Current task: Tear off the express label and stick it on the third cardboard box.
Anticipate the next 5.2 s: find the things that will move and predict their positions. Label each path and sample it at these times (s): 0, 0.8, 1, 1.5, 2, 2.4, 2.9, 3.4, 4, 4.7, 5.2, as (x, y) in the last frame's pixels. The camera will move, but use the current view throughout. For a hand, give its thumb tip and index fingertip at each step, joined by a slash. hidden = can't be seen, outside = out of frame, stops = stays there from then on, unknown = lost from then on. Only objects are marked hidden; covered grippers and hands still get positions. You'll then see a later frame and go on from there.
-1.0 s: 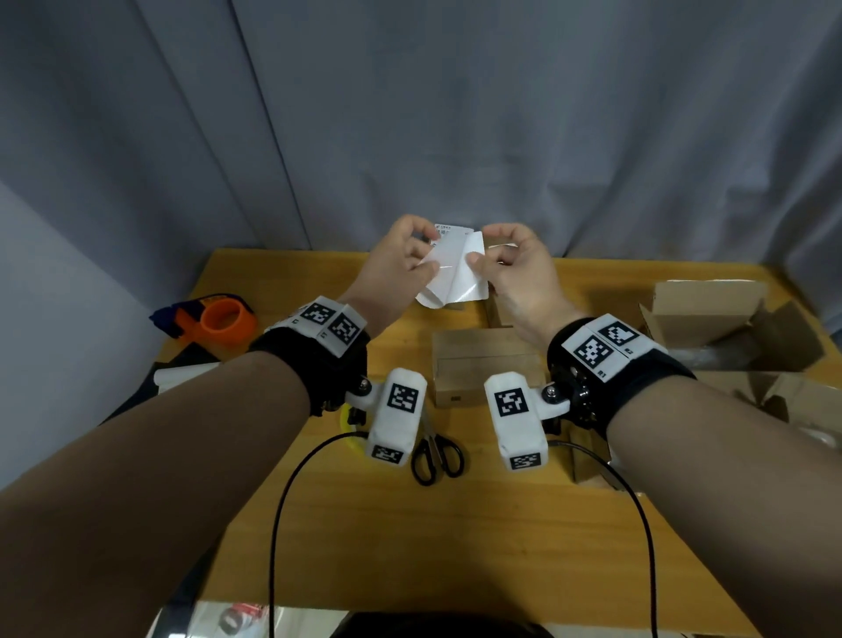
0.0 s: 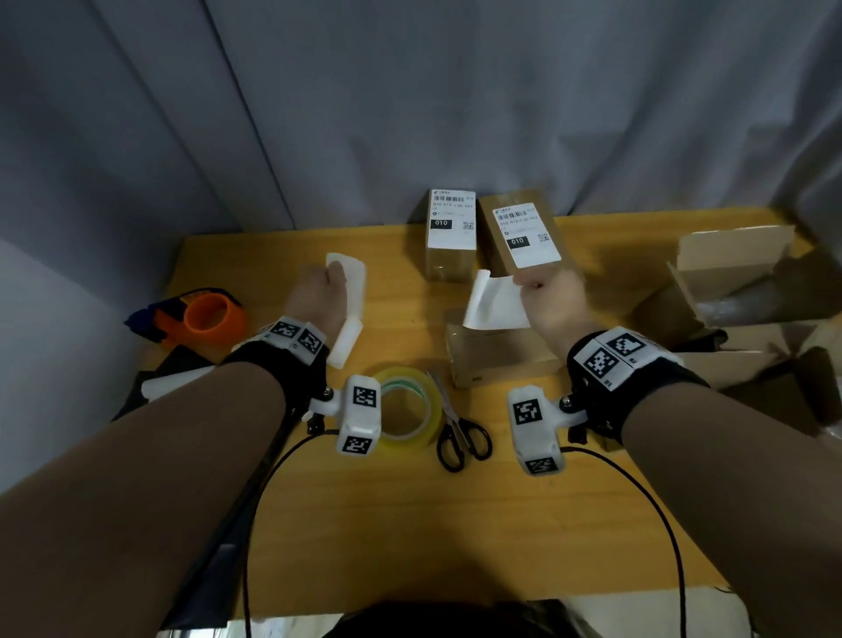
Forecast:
white printed express label: (497, 303) (478, 293) (500, 285) (528, 249) (525, 252) (511, 310) (507, 331) (504, 330) (504, 329) (497, 329) (495, 330)
curled white label backing paper: (347, 287) hidden hidden hidden hidden hidden (369, 342) stops
left hand: (332, 260)/(340, 284) (495, 340)/(476, 262) (494, 300)/(487, 270) (532, 250)/(526, 225) (505, 250)/(503, 244) (474, 292)/(475, 297) (477, 326)/(461, 319) (476, 324)/(456, 319) (473, 325)/(456, 315) (475, 325)/(458, 315) (471, 331)/(453, 321)
right hand: (532, 285)/(512, 279) (499, 275)/(497, 300) (523, 224)/(496, 271) (579, 232)/(534, 258) (547, 261)/(551, 248) (533, 299)/(543, 295) (539, 317)/(546, 295) (536, 315)/(539, 292) (538, 316)/(547, 289) (482, 379)/(508, 308) (477, 378)/(497, 304)

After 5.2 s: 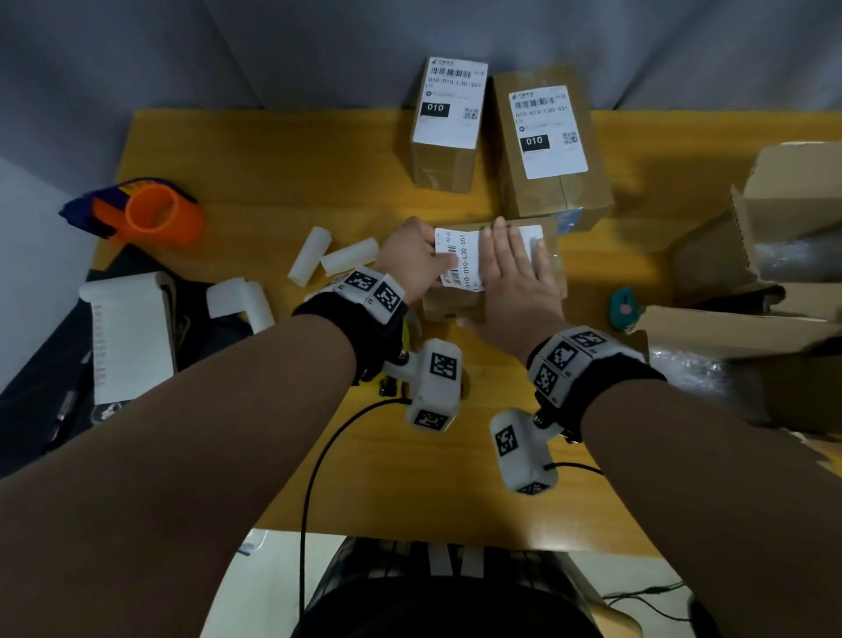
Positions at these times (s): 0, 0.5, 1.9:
white printed express label: (484, 258) (496, 257) (449, 205)
small sealed brown cardboard box: (489, 272) (491, 271) (446, 210)
left hand: (454, 257)/(436, 242) (401, 216)/(408, 252) (409, 244)/(406, 194)
right hand: (455, 313)/(491, 225) (408, 316)/(427, 234) (481, 262)/(482, 202)

